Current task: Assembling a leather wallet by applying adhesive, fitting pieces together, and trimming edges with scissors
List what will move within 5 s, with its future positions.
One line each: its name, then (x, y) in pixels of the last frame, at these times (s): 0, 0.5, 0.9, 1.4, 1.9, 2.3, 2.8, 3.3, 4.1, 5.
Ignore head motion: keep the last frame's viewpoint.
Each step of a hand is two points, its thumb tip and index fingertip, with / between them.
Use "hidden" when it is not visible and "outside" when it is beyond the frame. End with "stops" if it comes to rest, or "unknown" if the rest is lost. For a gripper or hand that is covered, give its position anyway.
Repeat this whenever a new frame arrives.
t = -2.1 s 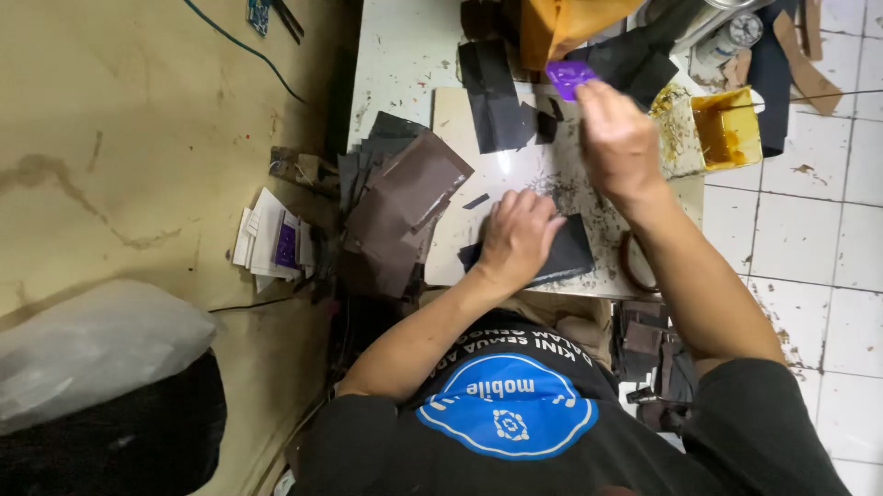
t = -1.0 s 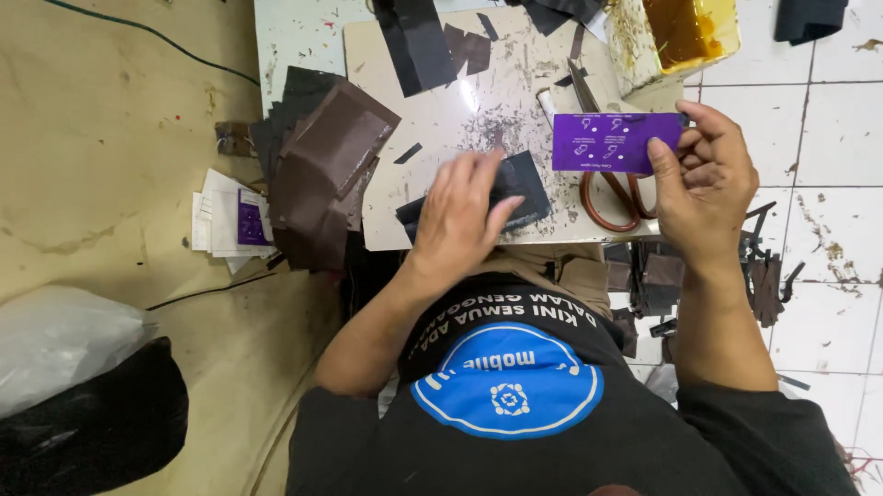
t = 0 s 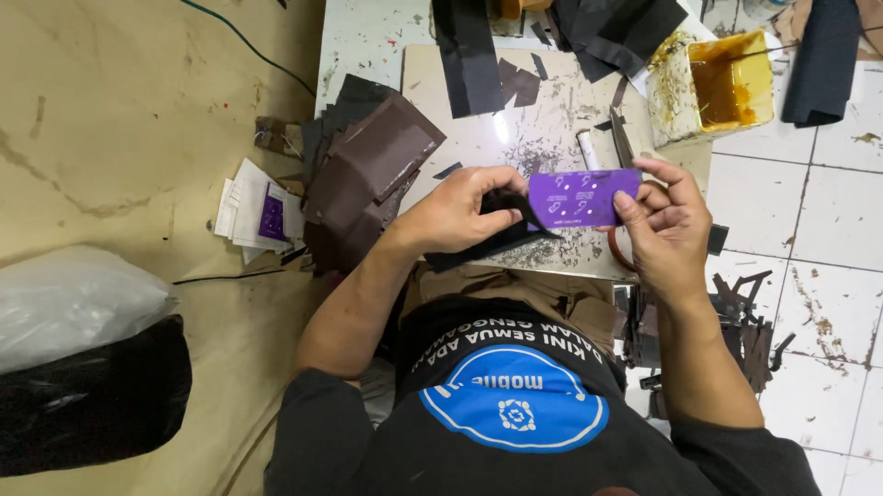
purple plastic card: (584, 198) (582, 205) (560, 211) (543, 199) stops
black leather wallet panel: (494, 231) (495, 224) (493, 228) (485, 224) (472, 215) (474, 213) (481, 213) (482, 213) (473, 212) (473, 211)
white glue applicator stick: (588, 150) (588, 150) (588, 150) (588, 150) (604, 152) (766, 124) (755, 67) (736, 74) (585, 164) (521, 159)
left hand: (521, 217)/(531, 199) (512, 192)/(520, 192) (520, 192)/(523, 197) (505, 186)/(505, 191) (533, 227)/(514, 175) (536, 227)/(518, 172) (528, 228)/(515, 166) (521, 226)/(516, 167) (518, 228)/(505, 174) (513, 227)/(498, 168)
right hand: (624, 193)/(642, 158) (615, 200)/(618, 164) (590, 199)/(589, 165) (610, 168)/(622, 143) (607, 166)/(606, 147) (784, 119)/(785, 116) (752, 68)/(761, 48) (740, 70)/(742, 41) (598, 168)/(591, 151) (529, 160)/(525, 149)

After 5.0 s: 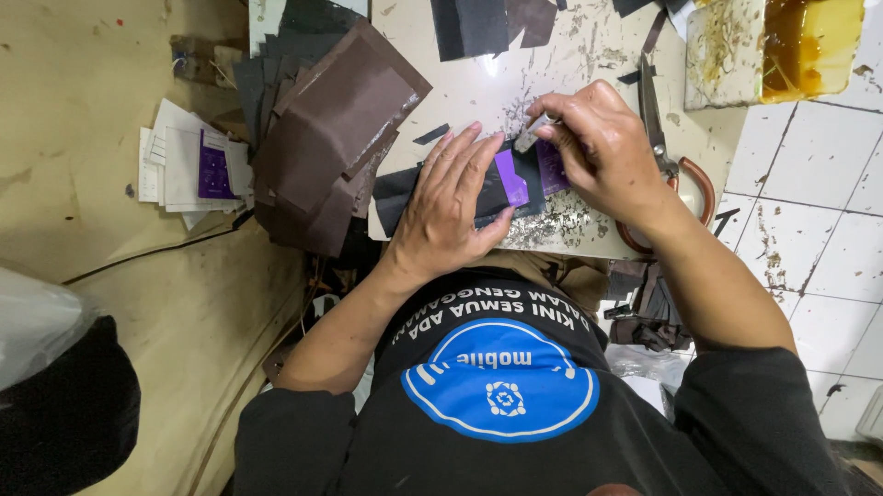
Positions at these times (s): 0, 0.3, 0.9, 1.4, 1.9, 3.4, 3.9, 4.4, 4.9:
white glue applicator stick: (533, 132) (530, 148) (528, 143) (532, 169) (549, 200) (545, 170) (551, 174) (530, 167) (545, 191)
right hand: (538, 128)/(535, 112) (532, 142)/(527, 125) (531, 139)/(527, 122) (540, 166)/(529, 154) (555, 202)/(547, 189) (554, 163)/(548, 153) (558, 173)/(548, 154) (544, 165)/(534, 152) (554, 193)/(547, 182)

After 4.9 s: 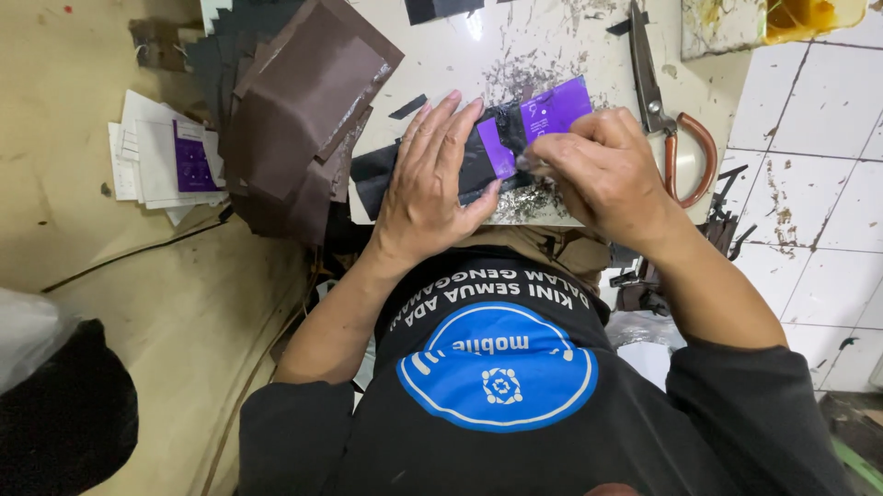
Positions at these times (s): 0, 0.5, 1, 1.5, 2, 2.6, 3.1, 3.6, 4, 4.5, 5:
purple plastic card: (542, 121) (542, 121) (542, 121) (533, 117) (485, 64) stops
black leather wallet panel: (448, 163) (449, 164) (458, 163) (486, 193) (498, 173) (494, 168) (492, 169) (489, 167) (484, 183) (493, 173) (498, 170)
white glue applicator stick: (531, 161) (537, 164) (866, 63) outside (797, 18) (546, 124) (537, 182) (511, 170) (467, 148) (586, 163) (668, 70)
left hand: (500, 179)/(478, 108) (500, 180)/(475, 105) (507, 182)/(490, 82) (511, 172)/(508, 133) (497, 136)/(471, 95) (486, 157)/(457, 66) (486, 164)/(457, 62) (447, 115)/(441, 44) (455, 116)/(440, 44) (454, 119)/(449, 51) (469, 256)/(480, 186)
right hand: (541, 163)/(533, 152) (547, 169)/(540, 150) outside outside outside (560, 115)/(556, 102) (542, 178)/(538, 167) (517, 176)/(516, 158) (466, 142)/(466, 129) (599, 181)/(608, 166) (686, 98)/(691, 88)

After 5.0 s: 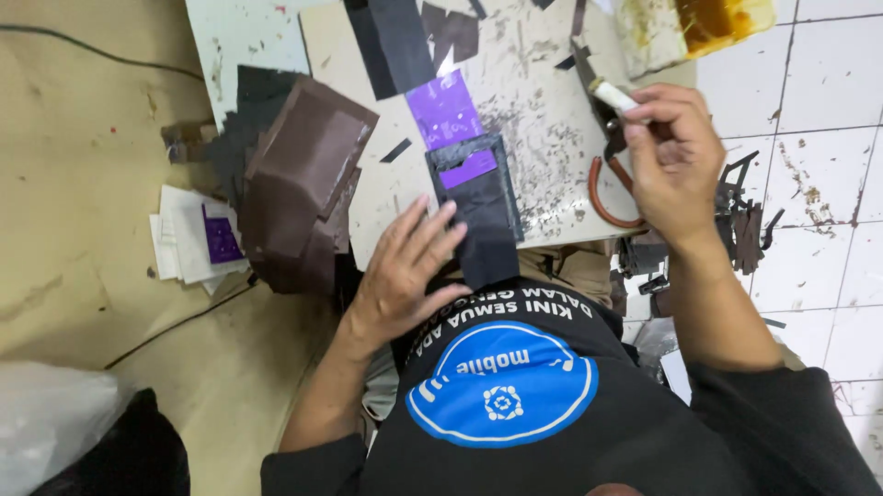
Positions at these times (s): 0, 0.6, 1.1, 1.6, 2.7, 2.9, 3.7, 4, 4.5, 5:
black leather wallet panel: (477, 209) (476, 205) (474, 211) (473, 201) (465, 181) stops
white glue applicator stick: (615, 98) (540, 57) outside (497, 14) stops
left hand: (467, 289)/(461, 227) (461, 261)/(495, 246) (465, 265)/(493, 248) (471, 222)/(470, 213) (443, 173)/(432, 186) stops
right hand: (630, 122)/(631, 114) (564, 117)/(533, 70) (499, 65)/(481, 25) (508, 237)/(529, 209) (494, 170)/(477, 156) (494, 171)/(476, 155) (493, 171)/(471, 152) (497, 173)/(476, 158) (489, 169)/(476, 146) (488, 177)/(475, 150)

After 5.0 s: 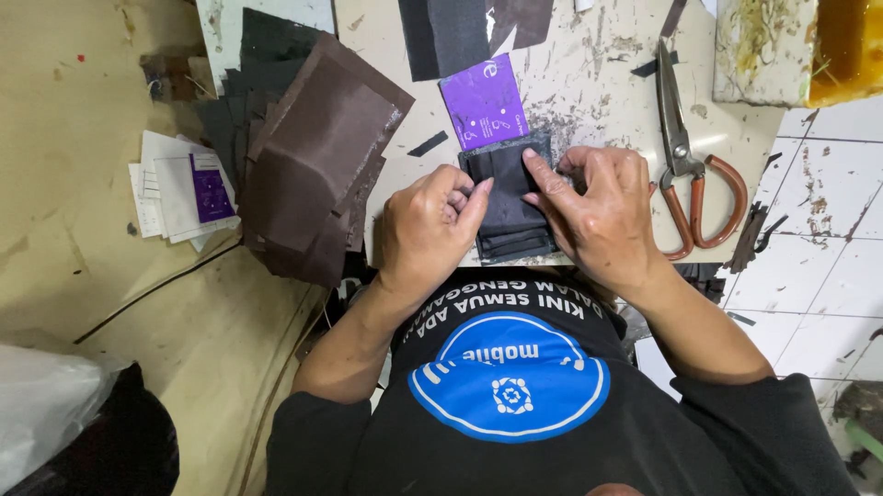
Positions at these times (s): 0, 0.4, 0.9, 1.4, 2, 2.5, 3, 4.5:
black leather wallet panel: (510, 198) (511, 196) (509, 200) (510, 201) (518, 202) (517, 200) (513, 217) (521, 232)
left hand: (485, 187)/(467, 194) (486, 185)/(460, 181) (509, 226)/(481, 165) (509, 229)/(478, 170) (517, 243)/(494, 172) (517, 240)/(496, 169) (451, 200)/(475, 170) (513, 363)/(483, 367)
right hand: (535, 190)/(527, 159) (532, 188)/(525, 156) (535, 191)/(526, 158) (540, 189)/(527, 153) (571, 184)/(541, 158) (566, 188)/(534, 157) (486, 208)/(514, 112) (410, 254)/(397, 138)

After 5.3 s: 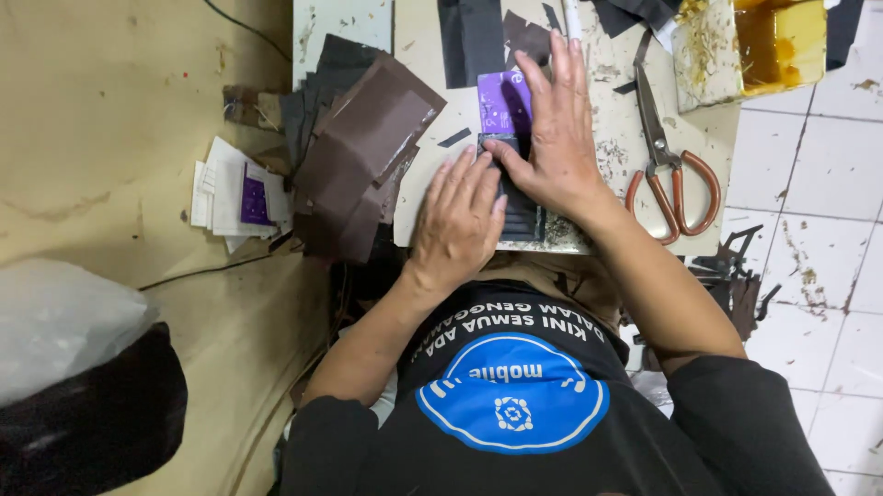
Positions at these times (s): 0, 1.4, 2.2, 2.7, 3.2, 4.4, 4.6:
purple plastic card: (504, 103) (504, 103) (522, 96) (588, 171) (576, 173) stops
white glue applicator stick: (573, 18) (565, 11) (553, 170) (841, 32) (764, 23) (556, 141) (556, 146)
left hand: (505, 200)/(498, 168) (466, 183)/(436, 135) (525, 165)/(516, 140) (537, 183)/(544, 160) (536, 191)/(529, 141) (535, 199)/(527, 155) (535, 199)/(525, 154)
right hand: (481, 138)/(522, 53) (556, 43)/(584, 15) (562, 190)/(564, 163) (840, 31)/(856, 8) (791, 22)/outside (560, 133)/(557, 117) (558, 137)/(555, 122)

